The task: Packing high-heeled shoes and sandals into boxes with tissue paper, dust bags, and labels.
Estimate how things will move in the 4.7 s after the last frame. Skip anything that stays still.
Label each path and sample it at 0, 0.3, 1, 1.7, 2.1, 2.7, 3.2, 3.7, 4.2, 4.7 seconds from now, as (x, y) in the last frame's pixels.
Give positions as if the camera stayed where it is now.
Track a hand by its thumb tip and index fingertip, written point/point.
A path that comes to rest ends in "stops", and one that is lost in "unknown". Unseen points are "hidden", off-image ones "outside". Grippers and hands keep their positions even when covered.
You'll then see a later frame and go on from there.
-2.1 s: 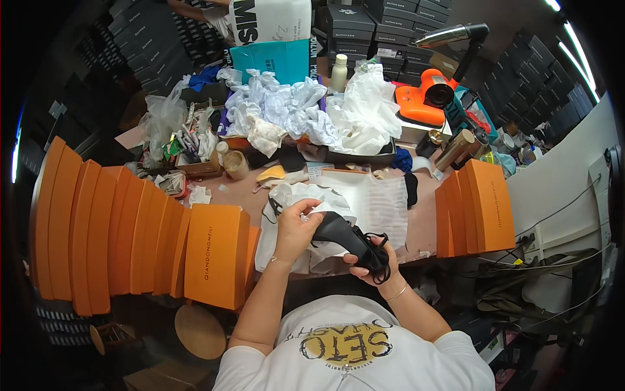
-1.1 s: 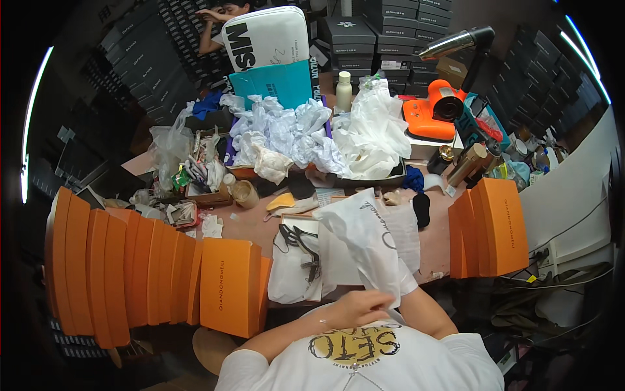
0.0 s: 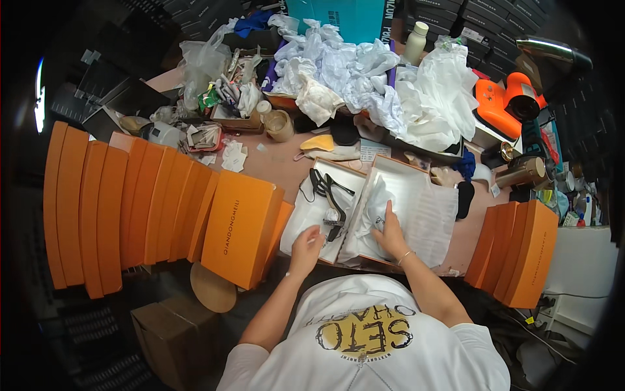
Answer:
black high-heeled sandal: (330, 202) (329, 200) (340, 255) (387, 224) (397, 221) (397, 221) (397, 221) (398, 216) (391, 213) (320, 261)
white dust bag with script logo: (308, 217) (308, 217) (308, 217) (324, 211) (338, 242) (323, 315) (299, 317) (302, 217) (318, 228) (350, 234)
left hand: (324, 235)/(319, 227) (341, 195)/(332, 200) (365, 274)/(364, 268) (315, 191)/(309, 189) (355, 254)/(350, 251) (300, 319)/(305, 308) (278, 317)/(281, 309) (287, 232)/(285, 219) (328, 236)/(334, 227) (331, 249)/(340, 244)
right hand: (373, 231)/(390, 202) (379, 241)/(388, 212) (374, 289)/(359, 241) (378, 251)/(400, 221) (355, 287)/(361, 239) (334, 327)/(328, 314) (378, 293)/(387, 258) (375, 236)/(392, 209) (393, 245)/(398, 216) (333, 307)/(340, 257)

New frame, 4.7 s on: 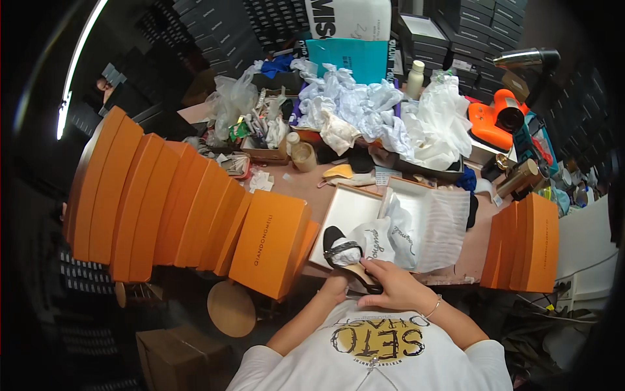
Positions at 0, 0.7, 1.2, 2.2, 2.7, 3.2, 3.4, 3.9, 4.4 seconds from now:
black high-heeled sandal: (349, 260) (368, 258) (387, 243) hidden hidden hidden hidden hidden hidden
white dust bag with script logo: (372, 242) (367, 219) (361, 218) (454, 244) (471, 252) stops
white foam liner sheet: (441, 229) (441, 229) (441, 229) (441, 229) (428, 232) (427, 228) (430, 226) (428, 228) (424, 226)
left hand: (355, 259)/(362, 255) (334, 199)/(334, 192) (350, 219)/(351, 213) (443, 314)/(453, 306) (357, 264)/(362, 274) (366, 253)/(364, 250) (366, 248)/(363, 246) (387, 277)/(398, 269) (377, 235)/(371, 211)
right hand: (363, 301)/(366, 256) (398, 278)/(377, 241) (391, 236)/(378, 233) (439, 246)/(432, 238) (456, 286)/(457, 275) (395, 244)/(403, 231) (393, 245)/(398, 235) (410, 252)/(412, 242) (386, 252)/(387, 236)

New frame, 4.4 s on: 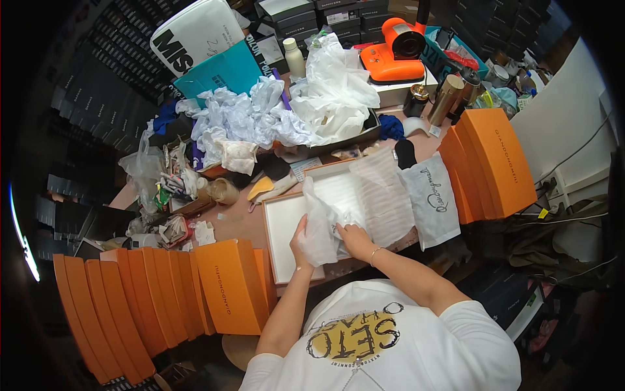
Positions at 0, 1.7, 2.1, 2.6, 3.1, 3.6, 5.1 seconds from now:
white dust bag with script logo: (432, 200) (315, 233) (334, 205) (329, 203) (302, 221) (302, 221) hidden
orange shoebox base: (337, 207) (337, 207) (337, 207) (337, 207) (337, 207) (337, 207) (380, 238)
orange shoebox lid: (289, 238) (289, 238) (289, 238) (289, 238) (281, 238) (356, 189) (382, 213)
white foam liner sheet: (363, 203) (380, 198) (384, 192) (388, 192) (378, 186) hidden hidden
left hand: (321, 234)/(304, 214) (303, 257)/(298, 224) (322, 199)/(322, 187) (347, 229)/(338, 213) (319, 261)/(314, 258) (339, 235)/(348, 230) (346, 257)/(354, 232)
right hand: (344, 240)/(337, 225) (381, 251)/(362, 238) (376, 242)/(379, 212) (352, 227)/(348, 207) (377, 203)/(381, 183) (403, 180)/(386, 180) (449, 238)/(418, 206)

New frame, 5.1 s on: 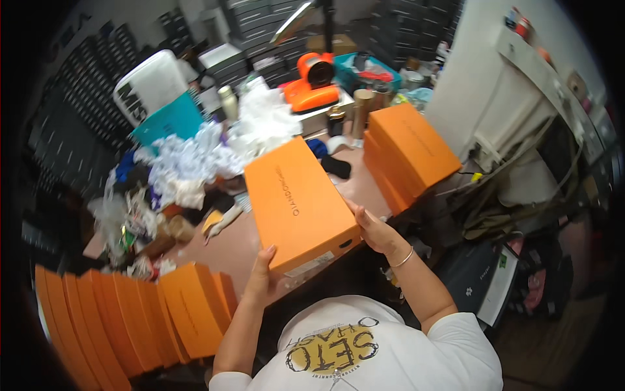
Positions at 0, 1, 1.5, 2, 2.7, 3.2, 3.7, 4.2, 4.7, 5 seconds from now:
orange shoebox base: (308, 230) (407, 134) stops
orange shoebox lid: (296, 200) (419, 120) stops
orange shoebox base: (213, 303) (213, 310) (263, 260) (266, 256) (266, 256) (266, 256) (266, 256) (266, 256) (266, 256) (270, 259)
orange shoebox lid: (191, 310) (193, 312) (253, 254) (260, 252) (261, 250) (261, 250) (261, 250) (261, 250) (261, 250) (265, 254)
yellow and beige wiping cloth: hidden (282, 179) (282, 179) (282, 179) (268, 188) (278, 232) (159, 215) (165, 215) (165, 220) (205, 232)
left hand: (276, 245)/(286, 232) (192, 338)/(185, 333) (250, 291)/(243, 287) (254, 284)/(253, 285) (260, 244)/(240, 238) (280, 235)/(272, 226) (289, 280)/(280, 260) (290, 281)/(274, 265) (274, 286)/(251, 279) (272, 293)/(255, 290)
right hand: (359, 206)/(334, 195) (224, 311)/(225, 284) (271, 252)/(270, 237) (285, 239)/(283, 232) (285, 198)/(280, 189) (279, 231)/(276, 234) (169, 218)/(164, 214) (174, 214)/(163, 207) (173, 221)/(164, 215) (199, 231)/(200, 231)

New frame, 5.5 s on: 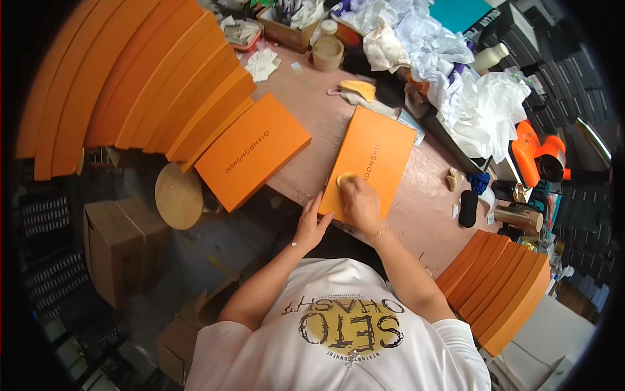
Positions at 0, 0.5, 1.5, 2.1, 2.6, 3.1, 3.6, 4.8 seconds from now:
orange shoebox lid: (370, 164) (374, 166) (362, 166) (263, 124) (261, 128) stops
yellow and beige wiping cloth: (346, 180) (351, 183) (433, 189) stops
white foam liner sheet: hidden hidden hidden (373, 167) (401, 188) (378, 172) (357, 158) (372, 173)
crumpled white tissue paper: hidden hidden hidden hidden hidden (386, 159) (442, 207) (443, 230)
thin white shoe wrapping bag: hidden hidden hidden hidden hidden (411, 198) (411, 198) (393, 164)
left hand: (331, 215)/(320, 192) (331, 212)/(329, 190) (334, 182)/(329, 178) (260, 179)/(257, 147) (361, 220)/(363, 209) (296, 165)/(296, 156) (294, 169)/(294, 160) (359, 213)/(368, 197)
right hand: (346, 199)/(343, 187) (350, 203)/(348, 197) (390, 194)/(391, 189) (373, 199)/(385, 176) (406, 222)/(403, 219) (372, 189)/(384, 169) (411, 221)/(439, 209) (339, 193)/(353, 167)

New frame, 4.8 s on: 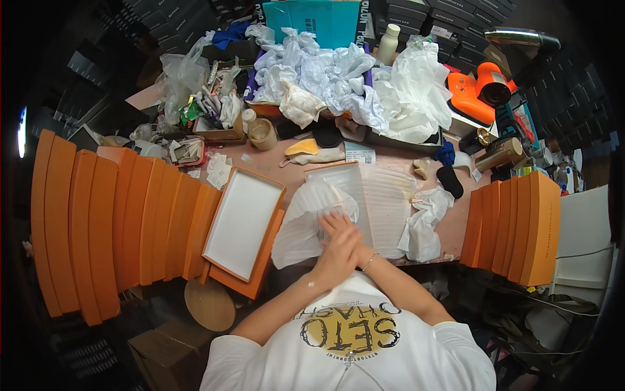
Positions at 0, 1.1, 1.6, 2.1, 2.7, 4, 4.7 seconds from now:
white foam liner sheet: (342, 213) (338, 216) (359, 203) stops
thin white shoe wrapping bag: (337, 207) (332, 210) (309, 219) (333, 227) (337, 185) (317, 197) (317, 197)
beige heeled sandal: hidden hidden (349, 237) (373, 227) (405, 214) (356, 226) (359, 226)
left hand: (349, 250)/(349, 233) (309, 217)/(295, 199) (273, 193)/(280, 186) (288, 205)/(302, 195) (347, 196)/(351, 187) (338, 218)/(345, 211) (350, 227)/(355, 215)
right hand: (330, 241)/(328, 216) (341, 217)/(357, 200) (362, 236)/(362, 211) (349, 257)/(344, 228) (411, 246)/(415, 223) (387, 209)/(377, 228) (393, 212)/(375, 218)

